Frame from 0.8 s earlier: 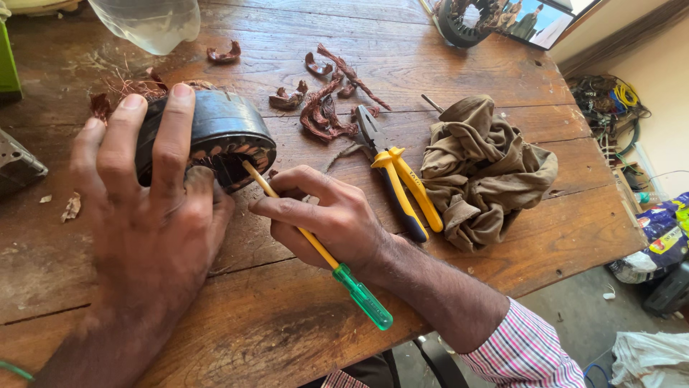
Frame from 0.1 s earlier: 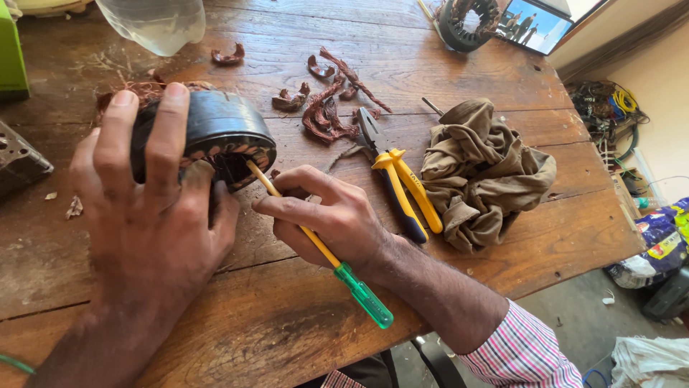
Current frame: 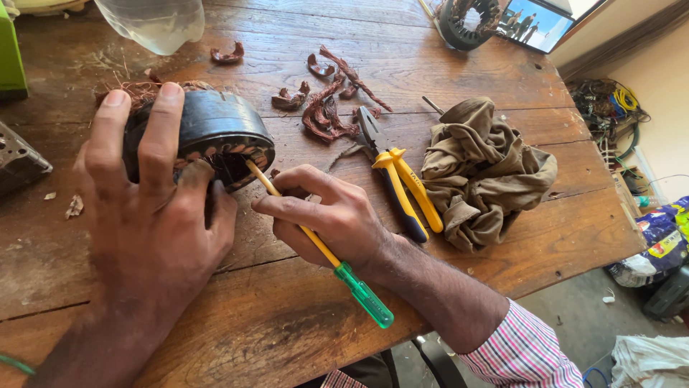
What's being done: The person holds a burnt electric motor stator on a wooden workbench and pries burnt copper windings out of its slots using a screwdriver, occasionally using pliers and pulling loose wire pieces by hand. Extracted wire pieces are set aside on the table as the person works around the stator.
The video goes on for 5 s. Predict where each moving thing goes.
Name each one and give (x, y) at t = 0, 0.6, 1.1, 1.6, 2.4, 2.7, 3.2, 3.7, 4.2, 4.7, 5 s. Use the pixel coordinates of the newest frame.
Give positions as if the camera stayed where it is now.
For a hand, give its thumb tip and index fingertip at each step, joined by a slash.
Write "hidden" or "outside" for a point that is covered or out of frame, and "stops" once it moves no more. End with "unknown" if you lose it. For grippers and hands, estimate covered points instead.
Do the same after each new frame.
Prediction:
black motor stator with copper windings: (202, 134) (210, 134) (203, 132) (205, 134) (211, 134) (210, 133) (210, 134) (211, 133) (211, 133) (215, 134) (227, 132)
left hand: (222, 185)/(192, 166) (217, 171)/(192, 172) (216, 173)/(184, 171) (237, 193)/(207, 182) (229, 197)/(199, 176) (230, 197)/(203, 174) (228, 196)/(201, 178) (226, 196)/(201, 177) (230, 200)/(206, 177) (243, 212)/(210, 174) (245, 200)/(220, 168)

